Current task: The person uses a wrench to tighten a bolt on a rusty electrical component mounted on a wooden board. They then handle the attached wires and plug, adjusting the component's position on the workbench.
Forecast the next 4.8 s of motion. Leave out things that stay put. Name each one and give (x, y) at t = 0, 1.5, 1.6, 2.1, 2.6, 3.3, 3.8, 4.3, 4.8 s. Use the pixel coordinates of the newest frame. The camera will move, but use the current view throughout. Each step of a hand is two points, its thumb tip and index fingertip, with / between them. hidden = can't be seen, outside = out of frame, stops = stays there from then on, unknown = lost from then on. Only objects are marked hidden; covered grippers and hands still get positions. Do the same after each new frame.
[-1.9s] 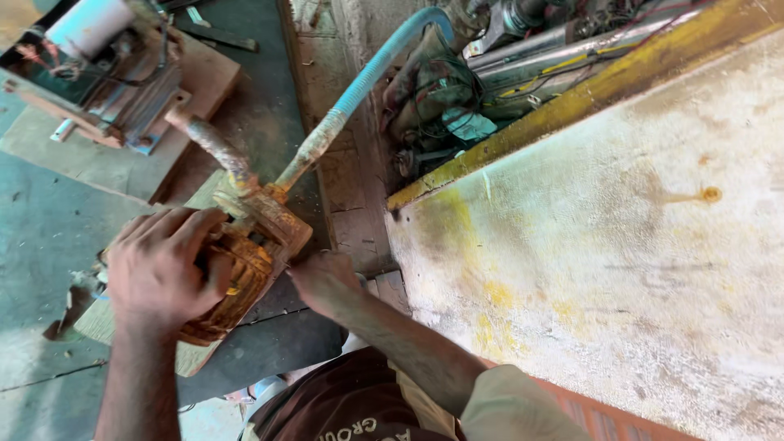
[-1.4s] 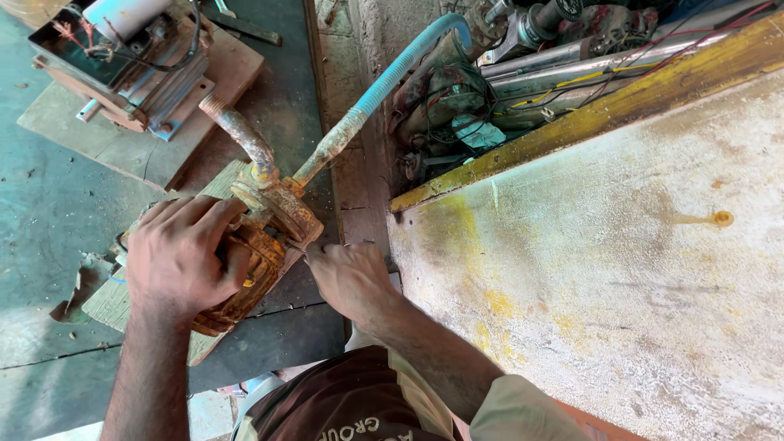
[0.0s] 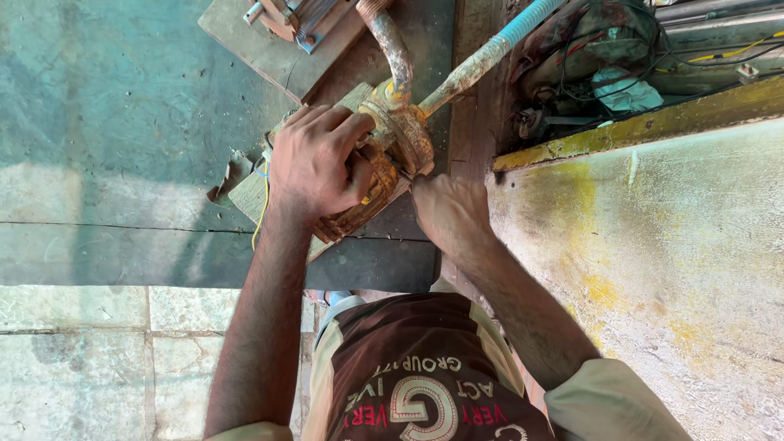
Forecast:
small metal wrench: (410, 183) (425, 185) (427, 181) (423, 172) (424, 181) (409, 173) (409, 174) (408, 183) (399, 181)
right hand: (431, 199)/(434, 199) (425, 194)/(440, 192) (429, 192)/(445, 192) (418, 182)/(438, 186) (424, 193)/(440, 192) (413, 185)/(424, 181) (420, 188)/(430, 187) (413, 194)/(428, 196) (402, 204)/(411, 196)

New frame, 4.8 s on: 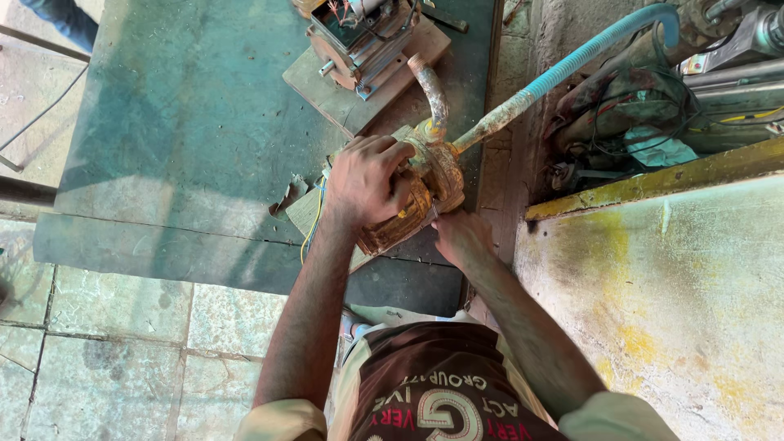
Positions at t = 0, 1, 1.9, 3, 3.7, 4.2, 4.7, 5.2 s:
right hand: (437, 237)/(445, 231) (443, 231)/(448, 228) (444, 220)/(447, 220) (445, 240)/(462, 248) (449, 222)/(465, 223) (444, 228)/(463, 234) (449, 230)/(470, 236) (446, 230)/(464, 240)

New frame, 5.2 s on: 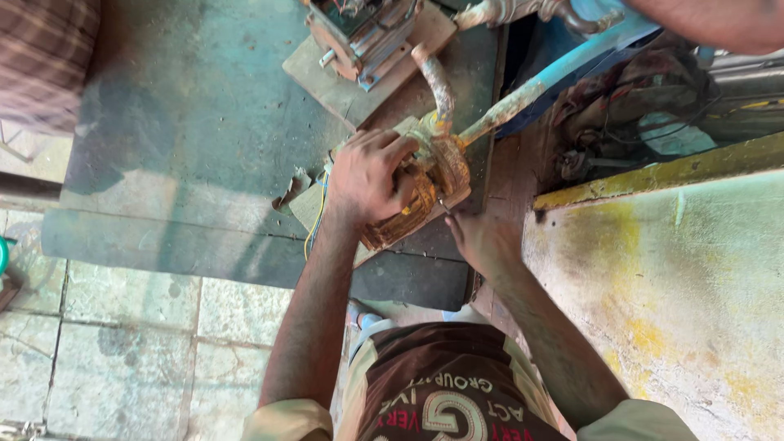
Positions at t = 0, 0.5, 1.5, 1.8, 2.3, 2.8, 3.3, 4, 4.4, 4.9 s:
right hand: (449, 222)/(468, 232) (445, 207)/(456, 210) (454, 213)/(463, 206) (461, 219)/(469, 220) (449, 231)/(463, 234) (468, 223)/(478, 227) (459, 237)/(474, 242) (442, 224)/(452, 228) (455, 220)/(470, 226) (443, 224)/(453, 229)

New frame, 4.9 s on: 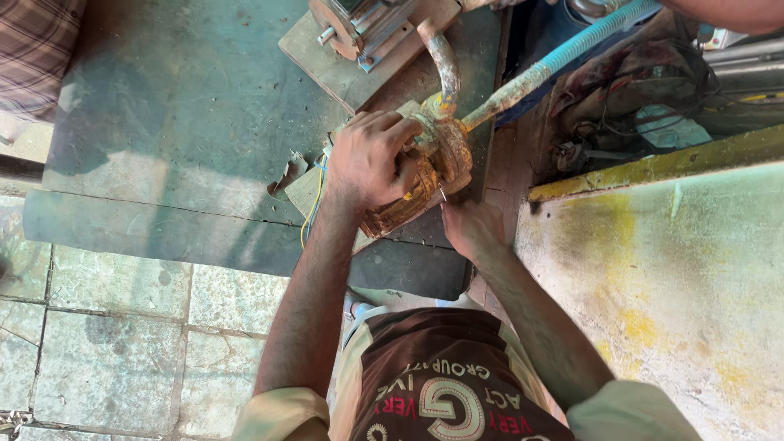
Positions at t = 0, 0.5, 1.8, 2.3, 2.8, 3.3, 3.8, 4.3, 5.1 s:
small metal wrench: (443, 198) (449, 186) (444, 201) (455, 189) (446, 199) (458, 189) (447, 203) (455, 188) (455, 194)
right hand: (443, 206)/(452, 212) (455, 197)/(468, 199) (446, 205)/(454, 206) (463, 199)/(473, 195) (444, 211)/(451, 208) (469, 198)/(484, 210) (449, 215)/(458, 222) (463, 198)/(477, 204) (463, 213)/(474, 213)

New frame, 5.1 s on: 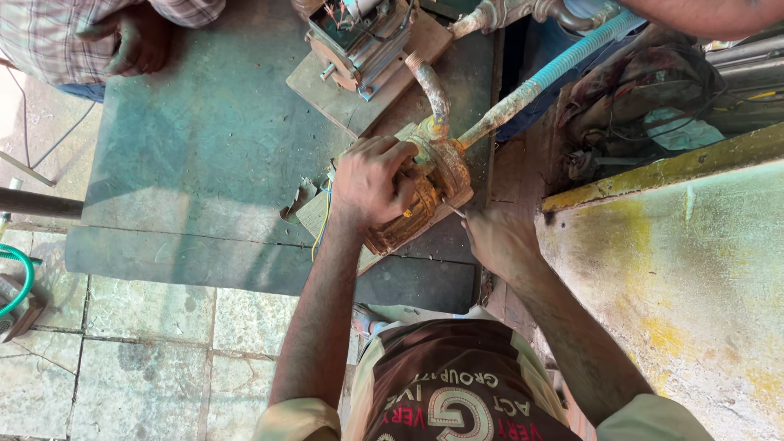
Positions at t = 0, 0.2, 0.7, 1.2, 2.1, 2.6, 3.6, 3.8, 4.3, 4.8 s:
small metal wrench: (459, 213) (454, 205) (448, 217) (451, 221) (436, 214) (439, 200) (441, 194) (438, 193) (444, 198) (444, 214)
left hand: (403, 183)/(409, 155) (402, 183)/(408, 154) (402, 185)/(408, 154) (400, 183)/(407, 152) (392, 175)/(397, 149) (390, 174)/(396, 147) (393, 174)/(398, 146) (395, 172)/(398, 147) (397, 174)/(399, 148) (397, 179)/(400, 150)
right hand: (468, 231)/(480, 230) (470, 228)/(476, 228) (450, 224)/(454, 226) (459, 231)/(476, 239) (441, 223)/(444, 217) (456, 215)/(460, 217) (452, 218)/(460, 215) (452, 219)/(461, 215) (455, 222)/(461, 217) (440, 221)/(454, 221)

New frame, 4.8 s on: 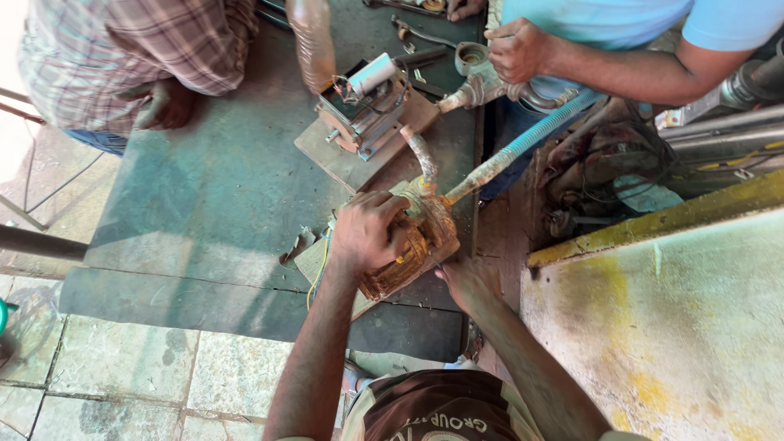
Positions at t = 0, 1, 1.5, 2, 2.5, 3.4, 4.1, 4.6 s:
small metal wrench: (440, 267) (438, 250) (432, 255) (434, 268) (431, 251) (431, 261) (445, 263) (444, 251)
right hand: (437, 273)/(450, 274) (447, 265)/(454, 263) (438, 276)/(442, 270) (438, 281)/(450, 285) (445, 267)/(449, 268) (432, 272)/(442, 274) (449, 272)/(459, 276) (455, 270)/(463, 265)

